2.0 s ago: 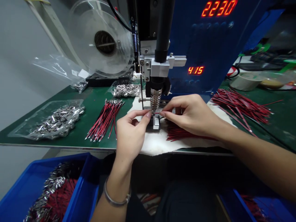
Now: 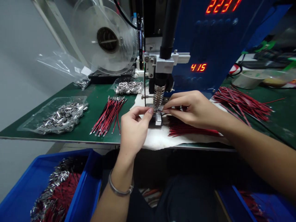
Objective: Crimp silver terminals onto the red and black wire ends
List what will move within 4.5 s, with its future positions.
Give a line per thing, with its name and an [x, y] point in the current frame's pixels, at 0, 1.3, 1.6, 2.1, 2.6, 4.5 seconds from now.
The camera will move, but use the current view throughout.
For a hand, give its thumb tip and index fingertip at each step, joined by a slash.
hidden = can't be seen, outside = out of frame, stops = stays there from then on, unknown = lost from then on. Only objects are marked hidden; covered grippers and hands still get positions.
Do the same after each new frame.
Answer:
red and black wire pair: [178, 110] [178, 110] [178, 109] [122, 122] hidden hidden
silver terminal: [155, 110] [154, 111] [153, 111] [110, 91] hidden hidden
left hand: [154, 109]/[153, 111] [147, 104]/[146, 114] [142, 110]/[146, 118] [126, 115]/[129, 124] [121, 111]/[107, 118] [60, 83]/[56, 75]
right hand: [167, 112]/[162, 114] [166, 112]/[162, 114] [168, 115]/[164, 117] [175, 121]/[170, 114] [188, 116]/[183, 116] [179, 116]/[180, 118]

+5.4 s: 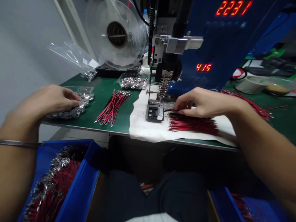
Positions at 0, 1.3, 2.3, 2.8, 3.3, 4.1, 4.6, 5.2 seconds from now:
red and black wire pair: [186, 113] [180, 106] stops
silver terminal: hidden [151, 99] [159, 104] stops
left hand: [80, 103]/[80, 103] [153, 98]/[149, 96] [159, 103]/[158, 102] stops
right hand: [182, 112]/[176, 114] [167, 107]/[166, 109] stops

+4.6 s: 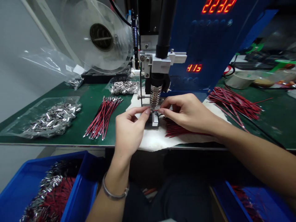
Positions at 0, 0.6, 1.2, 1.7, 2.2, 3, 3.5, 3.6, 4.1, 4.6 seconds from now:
left hand: [151, 109]/[151, 108] [151, 110]/[150, 108] [151, 109]/[150, 110] [151, 110]/[149, 111] [149, 109]/[148, 111] [145, 106]/[146, 115] [145, 106]/[146, 116] [145, 106]/[147, 116] [144, 106]/[146, 116] [140, 106]/[142, 118]

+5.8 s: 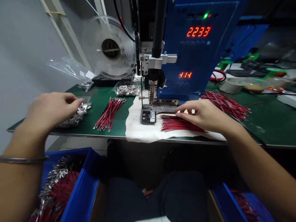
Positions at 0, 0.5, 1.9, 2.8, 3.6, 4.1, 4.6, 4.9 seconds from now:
red and black wire pair: [176, 113] [175, 114] [173, 112] [169, 107] stops
silver terminal: hidden hidden [97, 98] [149, 106] stops
left hand: [90, 101]/[81, 106] [78, 114]/[71, 115] [104, 99]/[102, 97] [147, 104]/[148, 105] [150, 107]/[150, 107] stops
right hand: [178, 115]/[175, 113] [172, 115]/[171, 119] [162, 110]/[163, 113] [159, 112]/[156, 112] [158, 109]/[157, 110] stops

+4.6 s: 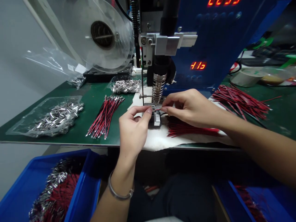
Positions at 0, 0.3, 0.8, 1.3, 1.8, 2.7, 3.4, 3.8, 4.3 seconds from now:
left hand: [153, 108]/[152, 109] [153, 108]/[151, 108] [153, 109]/[151, 110] [153, 109]/[151, 110] [152, 109]/[151, 110] [153, 108]/[150, 111] [137, 106]/[136, 119] [138, 110]/[137, 122] [139, 110]/[137, 122]

